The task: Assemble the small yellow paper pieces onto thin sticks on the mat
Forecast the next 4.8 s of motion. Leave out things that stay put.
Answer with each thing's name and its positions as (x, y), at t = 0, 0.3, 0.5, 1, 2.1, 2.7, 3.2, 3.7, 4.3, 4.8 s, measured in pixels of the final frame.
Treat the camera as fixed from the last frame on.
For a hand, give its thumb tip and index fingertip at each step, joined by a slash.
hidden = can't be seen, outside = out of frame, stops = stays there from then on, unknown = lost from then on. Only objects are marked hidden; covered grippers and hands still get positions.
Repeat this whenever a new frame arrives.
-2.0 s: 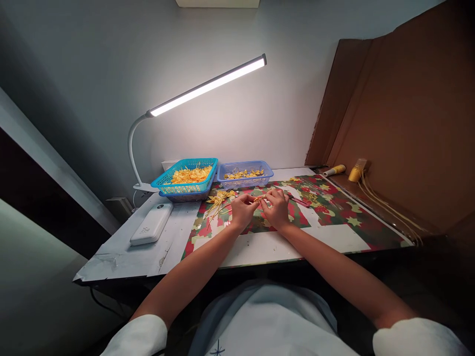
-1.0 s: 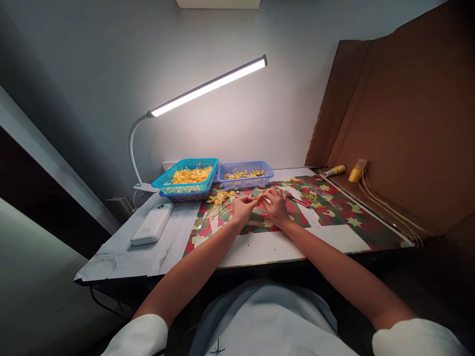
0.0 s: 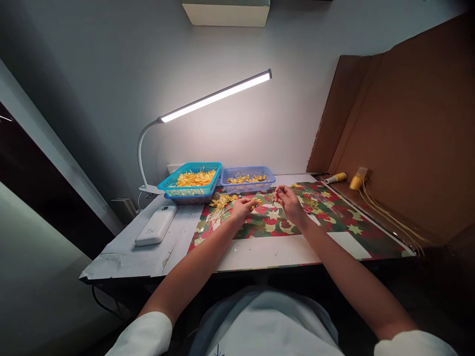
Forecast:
small yellow paper flower cluster: (257, 202) (258, 202) (258, 202) (260, 204) (257, 202) (256, 203) (258, 204) (260, 206) (263, 211) (262, 214)
left hand: (260, 202)/(255, 205) (261, 202)/(256, 205) (261, 202)/(255, 204) (263, 204)/(259, 205) (259, 202)/(255, 204) (260, 202)/(255, 205) (261, 203)/(254, 204) (264, 206)/(261, 207) (264, 213)/(263, 210) (259, 215)/(262, 212)
right hand: (277, 189)/(277, 192) (271, 196)/(272, 198) (270, 199)/(271, 201) (272, 195)/(273, 197) (303, 186)/(302, 190) (345, 177)/(342, 183) (331, 176)/(330, 179) (331, 166)/(335, 168) (322, 174)/(322, 174) (266, 214)/(266, 218)

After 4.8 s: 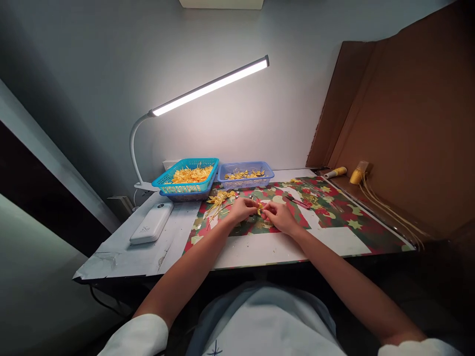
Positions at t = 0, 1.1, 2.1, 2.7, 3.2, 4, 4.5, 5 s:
left hand: (256, 211)/(260, 208) (261, 206)/(258, 204) (261, 206)/(258, 204) (262, 203)/(255, 203) (263, 202)/(254, 203) (262, 203)/(255, 203) stops

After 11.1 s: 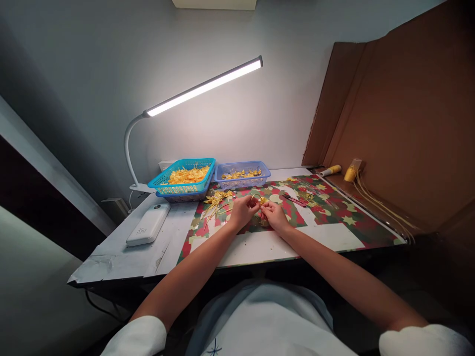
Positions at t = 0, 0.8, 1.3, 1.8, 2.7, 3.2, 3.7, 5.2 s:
right hand: (258, 205)/(262, 210) (258, 205)/(262, 210) (258, 205)/(262, 211) (259, 204)/(262, 209) (259, 204)/(260, 210) (260, 206)/(259, 211) (261, 202)/(258, 202) (281, 186)/(279, 188)

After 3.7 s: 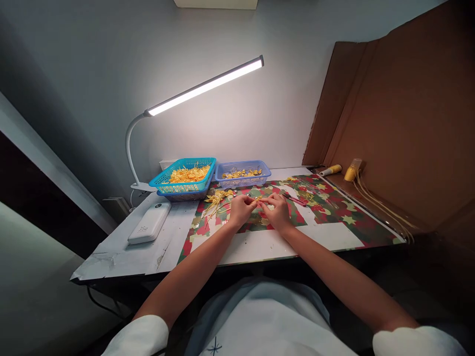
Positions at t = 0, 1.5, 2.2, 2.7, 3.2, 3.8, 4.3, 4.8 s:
small yellow paper flower cluster: (258, 202) (256, 201) (255, 203) (252, 210) (253, 212) (251, 207) stops
left hand: (257, 202)/(255, 205) (256, 202)/(254, 207) (256, 206)/(252, 210) (253, 209)/(250, 209) (254, 211)/(250, 211) (246, 192)/(242, 188) (234, 175)/(238, 183) (258, 197)/(260, 202)
right hand: (261, 202)/(258, 201) (281, 185)/(280, 187) (318, 155)/(317, 156) (308, 163)/(308, 165) (274, 179)/(274, 180) (287, 161)/(287, 161) (256, 179)/(258, 180) (250, 188)/(250, 189)

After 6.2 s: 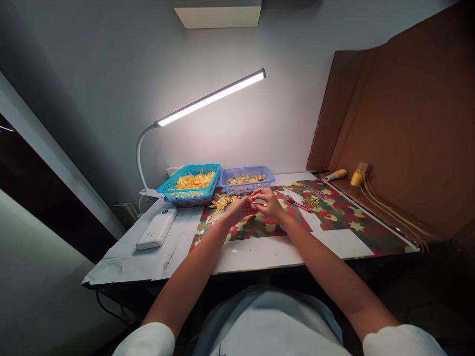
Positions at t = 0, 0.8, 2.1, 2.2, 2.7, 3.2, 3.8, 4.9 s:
left hand: (252, 202)/(254, 204) (252, 197)/(247, 205) (249, 200)/(242, 207) (249, 200)/(242, 207) (248, 200)/(242, 207) (251, 196)/(255, 202) (245, 195)/(249, 198) (253, 205)/(255, 207)
right hand: (253, 203)/(248, 202) (255, 201)/(249, 199) (252, 203)/(249, 204) (251, 204)/(249, 205) (255, 204)/(255, 206) (265, 192)/(265, 194) (274, 185)/(273, 186) (270, 189)/(270, 190)

